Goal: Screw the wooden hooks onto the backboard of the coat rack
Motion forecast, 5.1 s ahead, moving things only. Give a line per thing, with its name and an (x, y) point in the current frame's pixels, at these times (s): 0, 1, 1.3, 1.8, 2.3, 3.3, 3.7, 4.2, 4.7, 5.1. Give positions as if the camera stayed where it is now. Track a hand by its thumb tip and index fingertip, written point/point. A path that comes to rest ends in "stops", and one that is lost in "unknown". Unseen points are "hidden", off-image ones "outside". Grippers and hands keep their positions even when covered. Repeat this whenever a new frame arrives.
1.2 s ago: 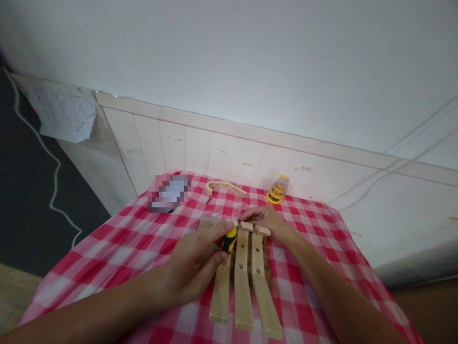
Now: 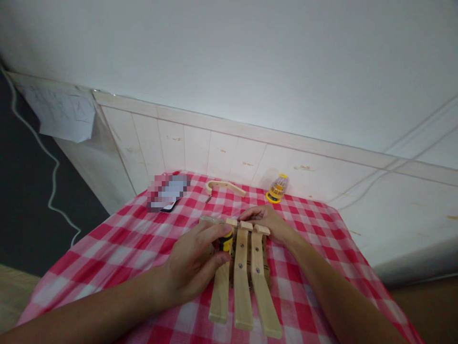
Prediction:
yellow and black screwdriver: (226, 243) (226, 243) (226, 242) (224, 234) (220, 220) stops
left hand: (225, 253)/(236, 227) (228, 255)/(236, 229) (227, 254)/(234, 226) (220, 244)/(225, 213) (220, 228)/(217, 201) (220, 233)/(217, 206) (220, 229)/(215, 201) (219, 232)/(216, 205) stops
right hand: (242, 224)/(240, 220) (241, 224)/(240, 219) (241, 223)/(240, 220) (242, 224)/(240, 219) (242, 224)/(240, 219) (240, 224)/(236, 228) (248, 256)/(230, 250) (253, 285)/(234, 257) (249, 278)/(228, 259) (250, 277)/(228, 259)

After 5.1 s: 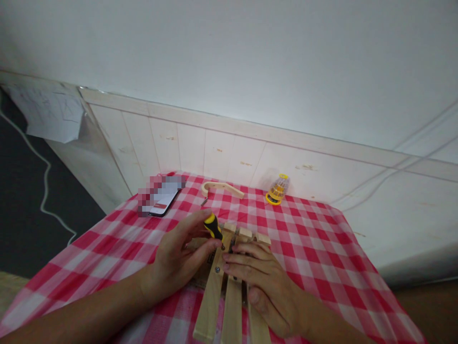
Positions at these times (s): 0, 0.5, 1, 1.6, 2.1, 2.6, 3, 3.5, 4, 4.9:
yellow and black screwdriver: (214, 228) (213, 228) (216, 230) (233, 224) (226, 221) (220, 225) (220, 223) (220, 224) (221, 223) (223, 230)
left hand: (213, 239)/(207, 212) (213, 237)/(207, 210) (216, 238)/(212, 212) (235, 223)/(238, 216) (227, 218)/(236, 205) (225, 218)/(224, 210) (218, 214)/(223, 206) (226, 226)/(227, 214) (221, 224)/(225, 210) (224, 230)/(232, 215)

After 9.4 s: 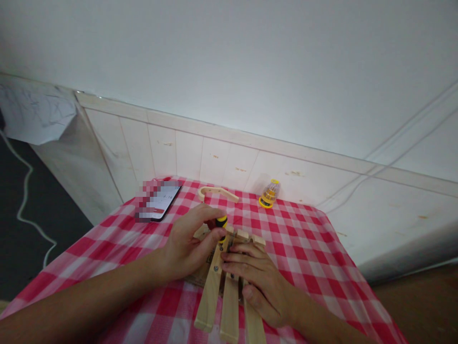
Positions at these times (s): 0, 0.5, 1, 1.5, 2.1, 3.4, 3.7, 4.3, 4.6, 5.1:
yellow and black screwdriver: (221, 227) (222, 228) (221, 230) (221, 229) (218, 227) (218, 249) (218, 250) (219, 255) (219, 251) (219, 256)
left hand: (219, 228)/(225, 215) (213, 226)/(224, 213) (223, 232)/(227, 222) (221, 229)/(225, 220) (216, 233)/(221, 212) (226, 257)/(233, 243) (231, 259)/(231, 244) (217, 248)/(234, 251) (220, 250)/(234, 246) (226, 248)/(236, 243)

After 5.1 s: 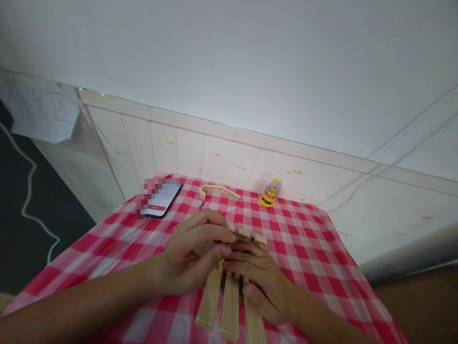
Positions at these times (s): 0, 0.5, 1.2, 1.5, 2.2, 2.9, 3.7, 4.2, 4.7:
left hand: (228, 246)/(238, 241) (219, 244)/(239, 246) (230, 249)/(240, 243) (221, 243)/(236, 233) (231, 247)/(234, 236) (217, 245)/(231, 242) (231, 247)/(234, 239) (215, 245)/(234, 238) (218, 245)/(237, 242)

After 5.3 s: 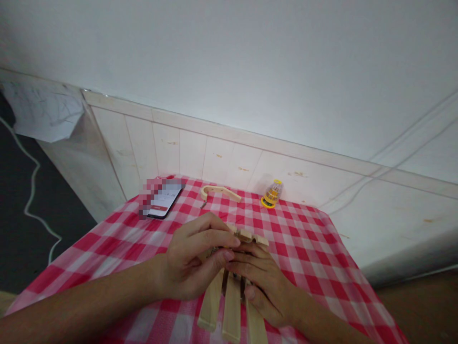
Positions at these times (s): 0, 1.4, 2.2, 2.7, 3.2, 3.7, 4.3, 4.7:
yellow and black screwdriver: hidden (225, 246) (220, 220) (223, 223) stops
left hand: (230, 251)/(241, 245) (221, 254)/(234, 231) (220, 227)/(219, 205) (223, 229)/(225, 212) (223, 230)/(227, 211) (220, 229)/(230, 206) (225, 231)/(232, 214) (225, 227)/(227, 216)

